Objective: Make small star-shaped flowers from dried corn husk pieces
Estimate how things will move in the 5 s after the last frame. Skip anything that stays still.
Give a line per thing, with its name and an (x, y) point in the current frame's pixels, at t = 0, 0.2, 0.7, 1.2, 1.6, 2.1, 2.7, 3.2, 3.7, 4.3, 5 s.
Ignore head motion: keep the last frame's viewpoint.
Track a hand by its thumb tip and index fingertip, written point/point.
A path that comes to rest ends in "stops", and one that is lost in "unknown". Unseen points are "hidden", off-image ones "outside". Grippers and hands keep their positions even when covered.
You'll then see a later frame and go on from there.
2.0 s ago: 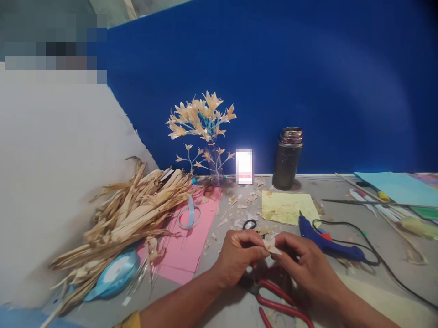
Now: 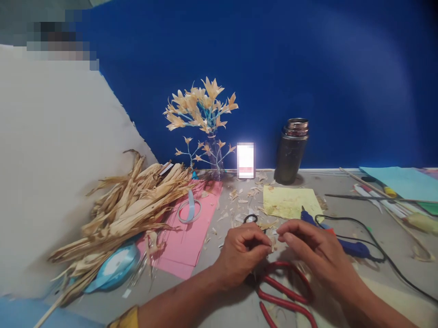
small corn husk flower: (273, 244) (275, 251) (272, 254) (268, 244) (268, 238) (276, 233) (270, 236) (271, 240) (269, 239) (209, 221) (225, 218)
left hand: (271, 247)/(274, 251) (275, 253)/(277, 257) (273, 253)/(273, 255) (275, 246)/(269, 246) (275, 247)/(267, 247) (260, 224)/(255, 236) (279, 246)/(277, 247) (281, 252)/(271, 249) (276, 247)/(263, 246) (214, 224)/(211, 225) (229, 221)/(222, 221)
right hand: (283, 235)/(277, 241) (277, 242)/(280, 254) (277, 239)/(278, 253) (277, 238)/(276, 248) (271, 249)/(272, 251) (274, 244)/(278, 256) (269, 243)/(275, 254) (268, 251)/(272, 257) (264, 253)/(271, 264) (282, 236)/(279, 241) (272, 231)/(273, 237)

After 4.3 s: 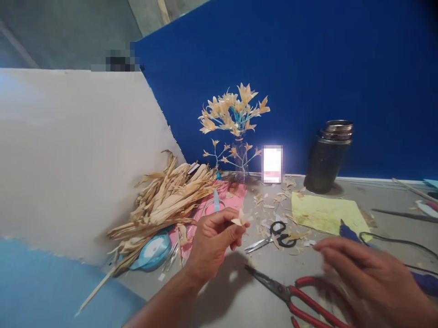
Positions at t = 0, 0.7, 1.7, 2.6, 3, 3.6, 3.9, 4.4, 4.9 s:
small corn husk flower: (240, 220) (253, 219) (275, 217) (274, 219) (271, 221) hidden hidden hidden hidden
small corn husk petal: hidden (293, 238) (287, 230) (280, 233) (280, 233) (294, 227) (284, 233) (286, 245) (286, 247)
left hand: (247, 224)/(242, 224) (258, 223)/(249, 221) (284, 222)/(271, 223) (281, 224)/(268, 224) (279, 225)/(266, 228) (285, 242)/(284, 234) (292, 240)/(281, 242) (294, 253)/(280, 251) (293, 257)/(282, 254)
right hand: (317, 247)/(312, 252) (303, 240)/(303, 247) (287, 232)/(282, 208) (280, 235)/(277, 216) (289, 234)/(280, 227) (295, 217)/(302, 230) (285, 232)/(289, 242) (285, 240)/(291, 243) (283, 245)/(287, 243)

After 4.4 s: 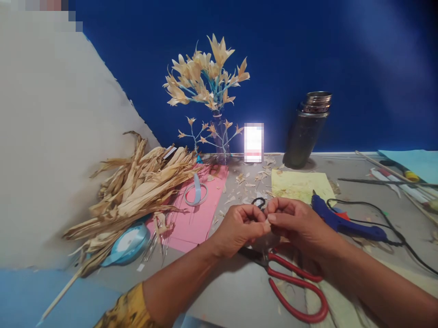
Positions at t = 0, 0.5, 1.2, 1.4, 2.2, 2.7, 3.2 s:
left hand: (274, 227)/(262, 227) (273, 231)/(263, 229) (272, 225)/(262, 226) (269, 217)/(262, 222) (261, 211)/(262, 222) (260, 215)/(264, 228) (274, 213)/(262, 218)
right hand: (266, 217)/(271, 218) (264, 222)/(267, 219) (277, 199)/(269, 199) (268, 210)/(269, 203) (271, 217)/(263, 212) (269, 215)/(264, 221) (276, 220)/(278, 228)

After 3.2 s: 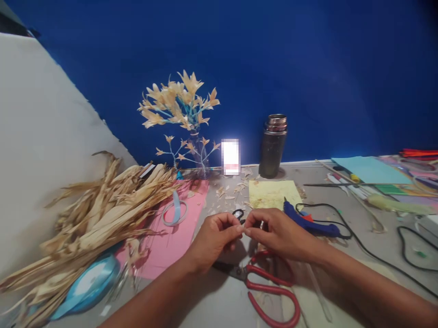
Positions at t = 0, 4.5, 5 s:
small corn husk petal: (243, 227) (264, 195) (263, 195)
blue hot glue gun: (309, 223) (310, 212) (327, 209)
left hand: (248, 225)/(238, 231) (268, 192)/(261, 198) (266, 190)/(259, 197)
right hand: (251, 231)/(253, 240) (314, 228)/(302, 223) unknown

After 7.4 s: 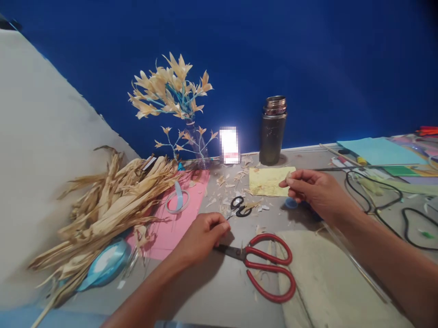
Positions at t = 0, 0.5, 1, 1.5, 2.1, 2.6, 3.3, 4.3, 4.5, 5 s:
small corn husk petal: (286, 179) (282, 183) (276, 192) (266, 206) (269, 208) (269, 203) hidden hidden hidden hidden
left hand: (231, 227)/(228, 237) (224, 188)/(221, 198) (261, 228)/(264, 230) (259, 206)/(254, 211) (256, 202)/(266, 209) (264, 213)/(257, 215) (262, 220)/(260, 210) (259, 218)/(265, 222) (262, 213)/(258, 216) (264, 214)/(259, 214)
right hand: (284, 180)/(288, 184) (280, 186)/(286, 191) (275, 194)/(279, 198) (273, 204)/(274, 205) (271, 208)/(273, 212) (278, 201)/(276, 205) (280, 211)/(268, 213) (276, 217)/(264, 218) (275, 212)/(265, 208) (274, 212)/(270, 210)

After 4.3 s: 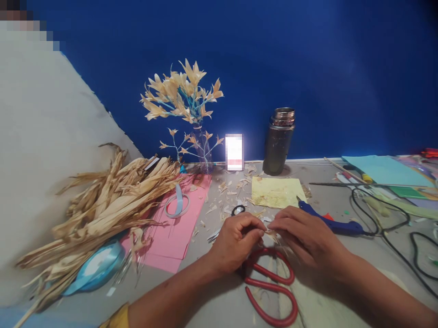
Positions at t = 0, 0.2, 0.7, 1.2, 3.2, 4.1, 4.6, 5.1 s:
small corn husk flower: (267, 233) (267, 228) (266, 225) (269, 226) (252, 183) (269, 209) (265, 208) (270, 213)
left hand: (263, 231)/(268, 236) (266, 226)/(262, 229) (269, 228)/(263, 227) (271, 232)/(264, 228) (261, 195)/(253, 192) (273, 214)/(274, 202) (267, 211)/(261, 202) (287, 226)/(283, 219)
right hand: (281, 231)/(269, 232) (280, 226)/(270, 221) (279, 226)/(275, 224) (277, 227)/(279, 233) (266, 221)/(263, 219) (272, 210)/(271, 221) unknown

